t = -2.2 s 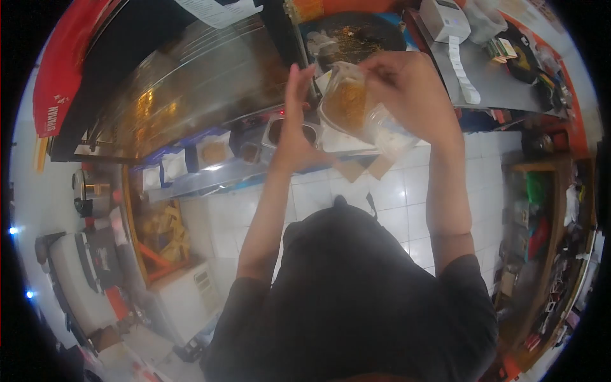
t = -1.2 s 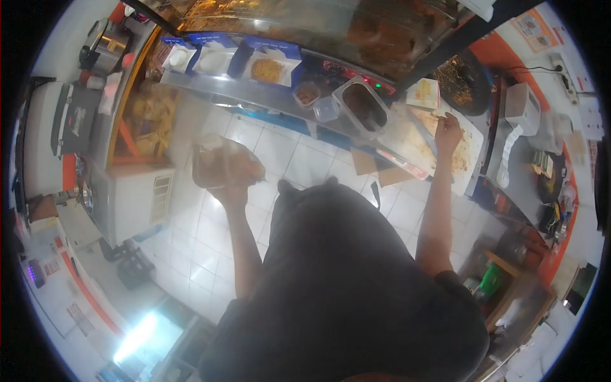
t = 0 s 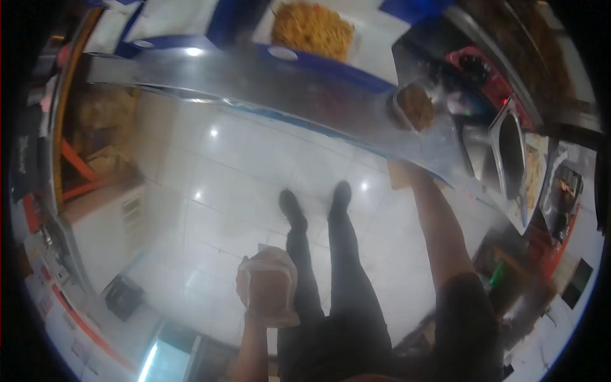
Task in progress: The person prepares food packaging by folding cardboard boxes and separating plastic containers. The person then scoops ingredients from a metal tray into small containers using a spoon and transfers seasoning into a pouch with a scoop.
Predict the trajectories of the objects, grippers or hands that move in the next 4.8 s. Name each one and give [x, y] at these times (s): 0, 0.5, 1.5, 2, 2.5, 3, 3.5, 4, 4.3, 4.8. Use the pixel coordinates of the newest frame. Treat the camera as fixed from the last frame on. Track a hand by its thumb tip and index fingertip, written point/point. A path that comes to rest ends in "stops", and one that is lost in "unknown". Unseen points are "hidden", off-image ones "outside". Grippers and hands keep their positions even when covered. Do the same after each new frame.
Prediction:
clear and silver seasoning pouch: [269, 287] [261, 307] outside outside outside outside outside [147, 349] [130, 342] [119, 346]
lime green plastic scoop: hidden hidden outside outside outside [293, 330] [392, 241] [458, 141] [447, 129] [455, 131]
left hand: [243, 264]/[270, 254] [243, 295]/[266, 273] unknown
right hand: [403, 144]/[401, 138] [411, 166]/[412, 157] unknown

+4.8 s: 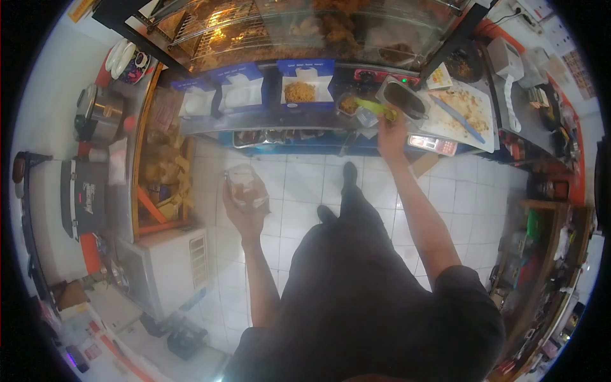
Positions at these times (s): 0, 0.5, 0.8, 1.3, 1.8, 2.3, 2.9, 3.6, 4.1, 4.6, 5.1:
clear and silver seasoning pouch: [245, 187] [257, 183] [272, 183] [346, 159] [370, 146] [353, 157] [290, 208] [245, 213] [245, 215] [247, 232] [244, 251]
lime green plastic scoop: [372, 107] [404, 100] [459, 126] [430, 116] [424, 111] [434, 105] [442, 111] stops
left hand: [264, 197]/[227, 181] [275, 190]/[238, 172] [291, 190]/[248, 171] [362, 165]/[324, 148] [392, 155]/[348, 135] [376, 165]/[334, 150] [311, 209]/[268, 204] [260, 211]/[232, 204] [262, 214]/[225, 200] [263, 229]/[222, 220] [253, 247]/[222, 243]
right hand: [384, 113]/[391, 106] [426, 120]/[425, 114] [477, 138]/[478, 138] [463, 128]/[470, 124] [449, 107]/[457, 97] [450, 101]/[452, 84] [344, 116]/[339, 97] [340, 103]/[337, 92] [337, 96]/[338, 91] [332, 99]/[333, 93] [342, 107]/[347, 86]

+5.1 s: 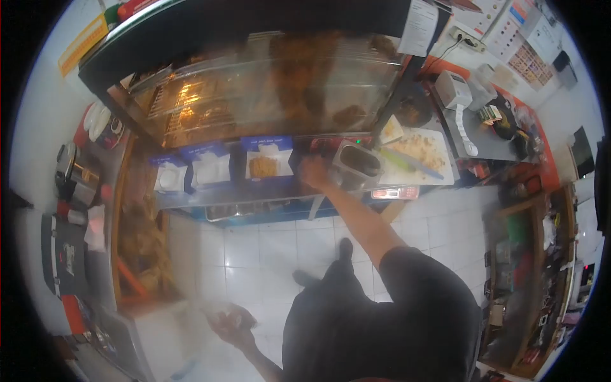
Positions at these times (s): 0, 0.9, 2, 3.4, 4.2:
clear and silver seasoning pouch: [230, 318] [220, 312] [237, 261] [290, 237] hidden
left hand: [238, 314]/[209, 312] [234, 312]/[205, 311] [265, 260]/[214, 262] [224, 289]/[225, 279] [277, 334]/[278, 326]
right hand: [304, 176]/[306, 155] [278, 173]/[272, 153] [253, 264]/[250, 257] [298, 236]/[306, 234] [295, 200]/[298, 195]

